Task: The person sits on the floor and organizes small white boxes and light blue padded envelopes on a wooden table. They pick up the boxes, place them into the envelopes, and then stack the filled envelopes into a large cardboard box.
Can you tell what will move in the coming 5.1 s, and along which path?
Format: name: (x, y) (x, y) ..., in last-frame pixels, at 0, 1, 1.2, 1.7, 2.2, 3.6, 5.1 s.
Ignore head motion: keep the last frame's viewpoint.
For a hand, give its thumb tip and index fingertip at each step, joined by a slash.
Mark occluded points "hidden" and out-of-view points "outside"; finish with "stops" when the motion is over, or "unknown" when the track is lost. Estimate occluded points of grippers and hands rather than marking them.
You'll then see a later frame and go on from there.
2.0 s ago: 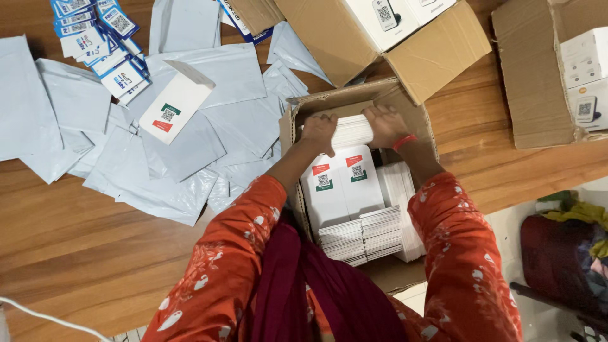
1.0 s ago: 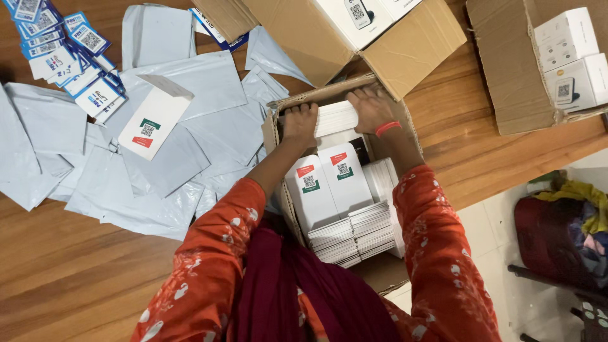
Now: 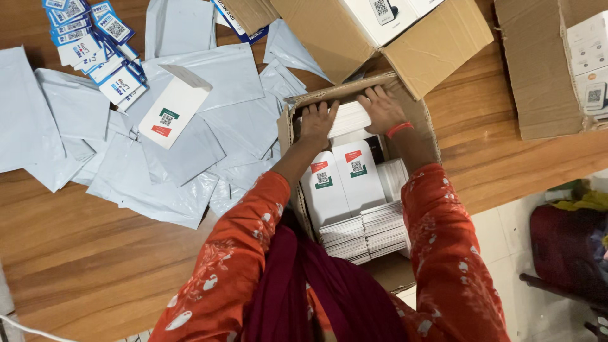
stack of flat white boxes: (348, 119) (342, 128) (346, 127) (346, 137) (343, 133) stops
thick bundle of light blue envelopes: hidden hidden hidden hidden (184, 182) (158, 200) (180, 196)
left hand: (323, 144)/(335, 102) (321, 108)/(321, 109) (322, 105)/(322, 109) (336, 160)/(324, 125) (173, 195)/(150, 195) (143, 223)/(144, 219) (177, 232)/(173, 215)
right hand: (369, 130)/(361, 100) (371, 135)/(368, 106) (368, 135)/(372, 107) (351, 141)/(346, 117) (240, 201)/(225, 178) (205, 221)/(223, 217) (214, 221)/(227, 202)

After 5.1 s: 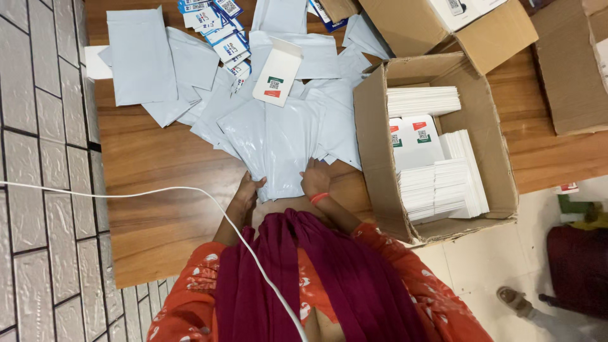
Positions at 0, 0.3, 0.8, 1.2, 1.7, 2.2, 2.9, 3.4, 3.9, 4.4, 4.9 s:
thick bundle of light blue envelopes: (275, 147) (283, 153) (267, 156) (253, 159) (260, 159) (267, 151) (289, 145) (297, 153) (289, 149) (267, 164) (259, 163)
left hand: (268, 179)/(261, 167) (264, 181)/(255, 164) (249, 160)/(242, 166) (251, 167)/(240, 158) (251, 163)/(247, 160) (243, 164)/(250, 165) (282, 160)/(275, 145) (296, 157)/(283, 146) (283, 165)/(273, 155) (264, 171)/(255, 163) (247, 169)/(246, 164)
right hand: (302, 173)/(314, 158) (311, 166)/(319, 160) (283, 145)/(292, 126) (274, 147)/(275, 128) (337, 153)/(335, 124) (290, 141)/(296, 126) (298, 163)/(316, 137) (296, 168)/(316, 146) (297, 163)/(312, 147) (334, 141)/(340, 151) (337, 130)/(335, 134)

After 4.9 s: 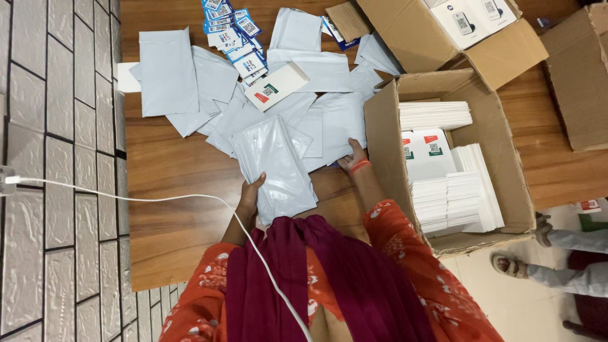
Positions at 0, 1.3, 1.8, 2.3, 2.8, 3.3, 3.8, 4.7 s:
thick bundle of light blue envelopes: (275, 168) (244, 156) (273, 167) (271, 169) (272, 170) (276, 169) (271, 174) (268, 200)
single light blue envelope: hidden (329, 136) (338, 136) (332, 149) (332, 152) (337, 144) (324, 136) (295, 123)
left hand: (264, 174)/(263, 170) (228, 159)/(234, 158) (264, 169)/(258, 164) (256, 170)/(256, 170) (252, 169)/(255, 169) (254, 170)/(256, 172) (249, 172)/(252, 175) (247, 176)/(249, 178)
right hand: (349, 135)/(347, 139) (340, 132)/(348, 129) (328, 175)/(364, 150) (335, 178)/(358, 147) (348, 158)/(345, 157) (328, 160)/(344, 159) (329, 150)/(341, 145) (320, 127)/(322, 130)

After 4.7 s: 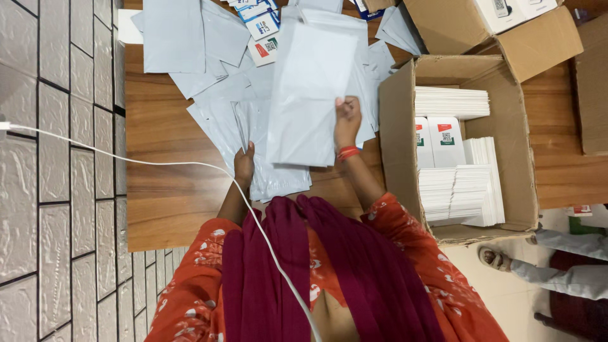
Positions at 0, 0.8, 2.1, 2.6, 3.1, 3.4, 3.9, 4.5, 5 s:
thick bundle of light blue envelopes: (270, 171) (273, 143) (278, 142) (306, 123) (345, 141) (341, 130) (340, 149) (524, 60) (477, 61)
single light blue envelope: (312, 93) (273, 134) hidden hidden hidden hidden hidden hidden hidden
left hand: (251, 143)/(253, 145) (266, 148)/(261, 145) (267, 147)/(259, 143) (296, 147)/(293, 135) (326, 154)/(324, 133) (331, 151)/(324, 126) (334, 157)/(332, 142) (327, 158)/(327, 144) (336, 155)/(339, 144)
right hand: (337, 101)/(339, 105) (318, 149)/(340, 118) (310, 166)/(305, 156) (321, 155)/(339, 134) (346, 159)/(367, 138) (341, 153)/(362, 126) (339, 160)/(345, 145) (552, 71)/(557, 56) (499, 66)/(492, 48)

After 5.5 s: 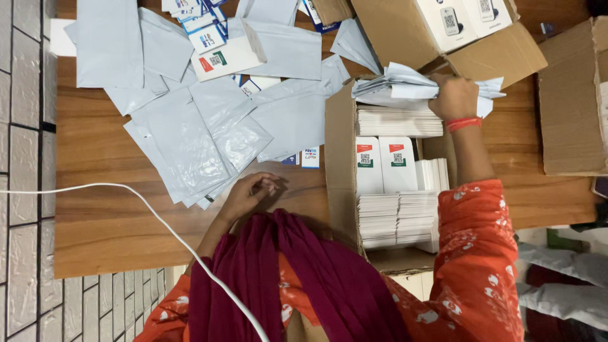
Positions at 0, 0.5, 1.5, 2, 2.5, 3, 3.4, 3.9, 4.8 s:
thick bundle of light blue envelopes: (418, 90) (414, 99) (406, 97) (408, 89) stops
thinner bundle of light blue envelopes: (195, 141) (195, 141) (195, 141) (204, 136) (211, 135) (206, 130) (250, 135) (263, 150) (254, 153)
left hand: (268, 189)/(275, 178) (266, 183)/(257, 154) (263, 174)/(250, 152) (244, 171)/(225, 148) (234, 183)/(235, 167) (179, 144)/(146, 142) (227, 143)/(207, 124) (247, 133)/(243, 139) (246, 159)/(216, 147)
right hand: (437, 97)/(429, 78) (422, 103)/(417, 95) (405, 93)/(413, 88) (388, 124)/(404, 99) (264, 156)/(269, 149) (218, 158)/(229, 148) (265, 148)/(268, 137) (283, 157)/(281, 143) (256, 172)/(269, 153)

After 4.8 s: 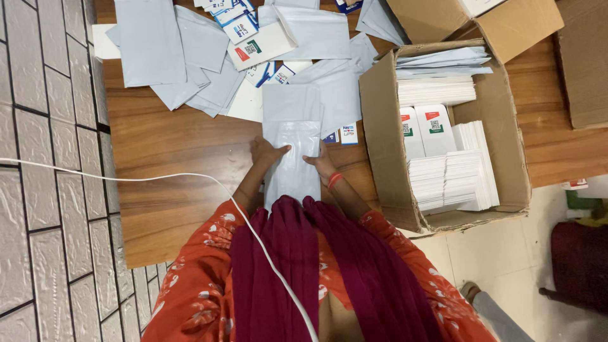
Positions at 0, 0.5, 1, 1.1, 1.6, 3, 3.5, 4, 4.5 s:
thinner bundle of light blue envelopes: (292, 143) (310, 108) (321, 130) (320, 138) (324, 132) (466, 49) (454, 52) (447, 59) (448, 57)
left hand: (290, 147)/(258, 138) (302, 128)/(272, 105) (319, 151)/(295, 117) (317, 153)/(297, 122) (333, 158)/(323, 134) (411, 115)/(402, 74) (400, 116)/(401, 74) (400, 103)/(405, 79) (410, 102)/(421, 60)
right hand: (303, 157)/(312, 138) (320, 140)/(335, 118) (322, 157)/(322, 148) (318, 162)/(318, 152) (347, 152)/(347, 143) (485, 55)/(478, 43) (470, 62)/(459, 53) (448, 77)/(447, 59) (448, 83)/(465, 54)

